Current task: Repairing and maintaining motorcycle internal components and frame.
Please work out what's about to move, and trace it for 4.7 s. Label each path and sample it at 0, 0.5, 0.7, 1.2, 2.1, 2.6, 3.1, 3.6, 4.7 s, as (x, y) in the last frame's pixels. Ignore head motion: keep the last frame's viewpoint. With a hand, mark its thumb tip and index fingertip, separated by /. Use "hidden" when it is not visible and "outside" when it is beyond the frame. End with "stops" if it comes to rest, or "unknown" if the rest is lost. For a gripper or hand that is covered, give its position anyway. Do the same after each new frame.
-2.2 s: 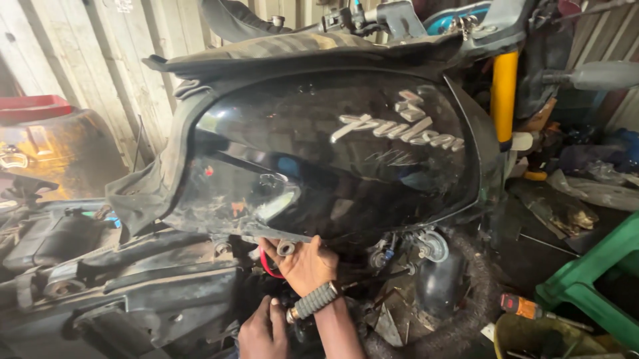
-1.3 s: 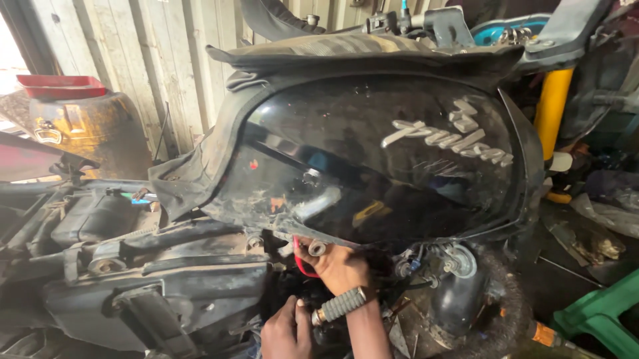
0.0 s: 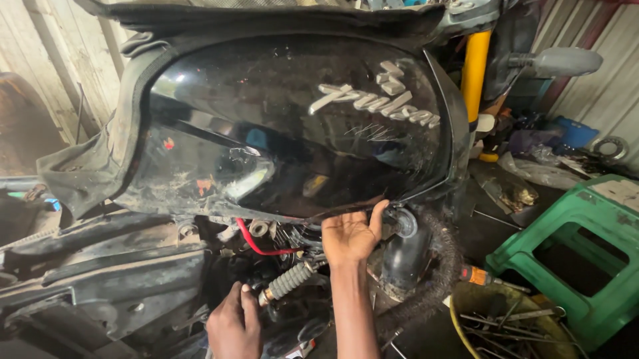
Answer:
metal kick-start lever with grey ribbed grip: (287, 282) (285, 282) (284, 283) (282, 282) (284, 281) (287, 277) (288, 277) (290, 275) (273, 282)
left hand: (247, 289)/(239, 282) (245, 290)/(237, 283) (244, 291)/(237, 284) (242, 291)/(236, 282) (244, 289)/(236, 283) (245, 286)/(242, 280) (249, 284)/(246, 278) (249, 284)/(245, 277) (152, 217)/(200, 196)
right hand: (387, 205)/(363, 204) (406, 205)/(394, 195) (420, 203)/(395, 187) (414, 203)/(389, 171) (383, 206)/(338, 187) (373, 205)/(335, 198) (297, 249)/(291, 242) (324, 248)/(316, 241) (287, 262)/(289, 259)

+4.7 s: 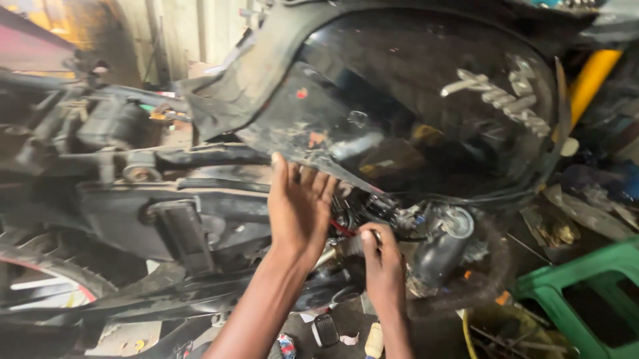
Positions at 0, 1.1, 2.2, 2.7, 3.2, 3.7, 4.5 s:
left hand: (271, 159)/(303, 150) (279, 133)/(313, 128) (272, 130)/(311, 126) (280, 136)/(307, 134) (275, 152)/(304, 146) (195, 146)/(236, 140) (243, 158)/(265, 154)

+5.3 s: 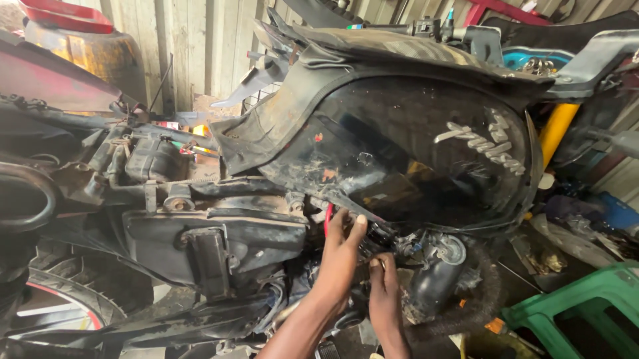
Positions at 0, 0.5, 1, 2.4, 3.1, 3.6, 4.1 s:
left hand: (358, 219)/(347, 206) (367, 244)/(339, 221) (372, 272)/(361, 257) (370, 271)/(354, 269) (371, 273)/(358, 271) (373, 276)/(359, 275) (373, 278)/(360, 277)
right hand: (376, 261)/(369, 261) (377, 262)/(368, 255) (433, 223)/(410, 210) (464, 234)/(444, 201) (427, 215)/(424, 202) (436, 210)/(433, 197) (428, 217)/(425, 204)

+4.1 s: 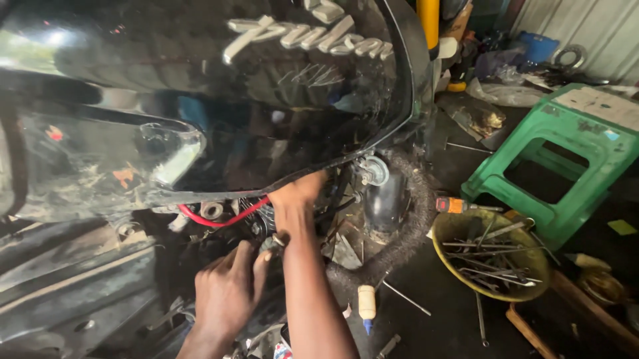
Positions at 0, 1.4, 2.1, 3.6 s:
right hand: (318, 146)/(306, 134) (399, 145)/(375, 123) (288, 202)/(291, 186) (395, 179)/(408, 160)

